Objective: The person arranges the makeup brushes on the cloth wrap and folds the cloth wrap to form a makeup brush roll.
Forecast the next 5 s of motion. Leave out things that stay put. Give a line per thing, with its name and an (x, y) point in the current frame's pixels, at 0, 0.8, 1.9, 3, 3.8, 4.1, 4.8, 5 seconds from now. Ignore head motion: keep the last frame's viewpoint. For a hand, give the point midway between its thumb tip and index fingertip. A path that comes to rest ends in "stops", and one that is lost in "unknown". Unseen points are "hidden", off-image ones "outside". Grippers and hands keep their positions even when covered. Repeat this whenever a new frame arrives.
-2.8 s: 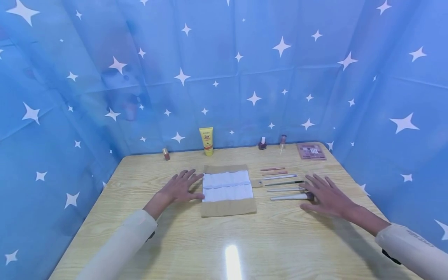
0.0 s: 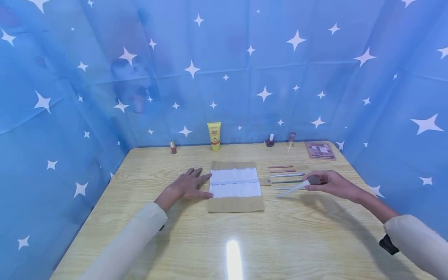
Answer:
large white-handled powder brush: (300, 187) (273, 171) (237, 166) (215, 163) (215, 175) (217, 180) (215, 187) (215, 187)
right hand: (311, 185) (282, 158) (243, 154) (221, 152) (221, 165) (222, 170) (222, 179) (223, 180)

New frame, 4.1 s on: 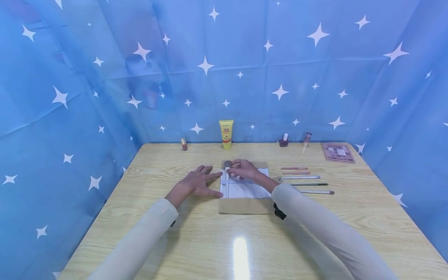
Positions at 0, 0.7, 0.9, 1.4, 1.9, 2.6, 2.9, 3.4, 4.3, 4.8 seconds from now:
right hand: (233, 169) (233, 179) (235, 180) (239, 180) (248, 182) (275, 181) (287, 178) (313, 180) (332, 193) (335, 197)

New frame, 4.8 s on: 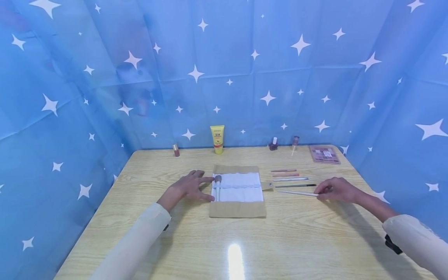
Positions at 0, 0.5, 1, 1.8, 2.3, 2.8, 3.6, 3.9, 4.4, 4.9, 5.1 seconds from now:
slim white-handled makeup brush: (300, 193) (301, 190) (300, 179) (287, 171) (270, 163) (258, 159) (235, 161) (228, 162) (226, 165) (226, 171) (226, 175)
right hand: (323, 197) (324, 187) (317, 171) (296, 154) (279, 147) (266, 146) (242, 146) (235, 148) (232, 152) (231, 158) (232, 161)

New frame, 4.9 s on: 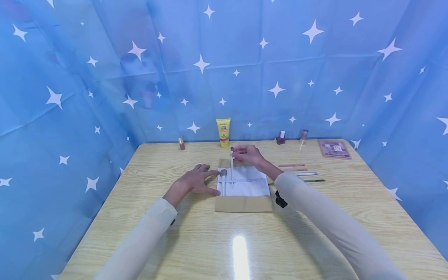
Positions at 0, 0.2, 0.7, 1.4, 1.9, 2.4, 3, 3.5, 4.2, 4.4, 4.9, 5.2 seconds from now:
slim white-handled makeup brush: (232, 166) (232, 170) (233, 177) (233, 185) stops
right hand: (237, 153) (238, 156) (239, 163) (238, 174) (239, 176) (242, 176) (255, 171) (271, 167) (301, 162) (309, 163) (323, 169) (329, 176)

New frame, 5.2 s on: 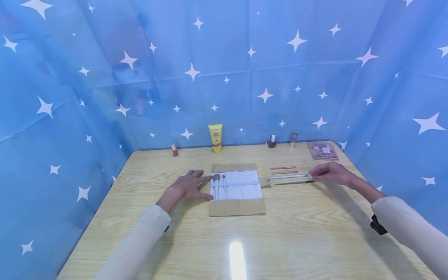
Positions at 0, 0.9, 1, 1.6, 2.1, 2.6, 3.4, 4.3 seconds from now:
thin dark green makeup brush: (295, 183) (295, 184) (295, 183) (296, 180) (296, 173) (285, 166) (258, 162) (238, 164)
right hand: (318, 176) (318, 185) (318, 184) (317, 169) (312, 158) (297, 151) (266, 146) (245, 149)

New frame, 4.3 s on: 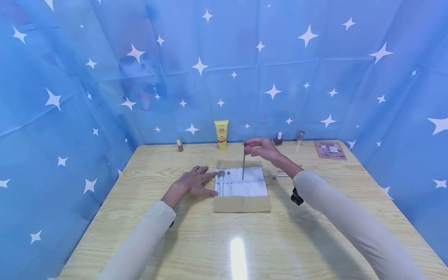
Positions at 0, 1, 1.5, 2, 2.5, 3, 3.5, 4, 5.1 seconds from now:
thin dark green makeup brush: (244, 161) (239, 174) (240, 183) (240, 185) stops
right hand: (251, 146) (244, 157) (244, 168) (246, 173) (246, 176) (247, 176) (253, 175) (267, 169) (315, 167)

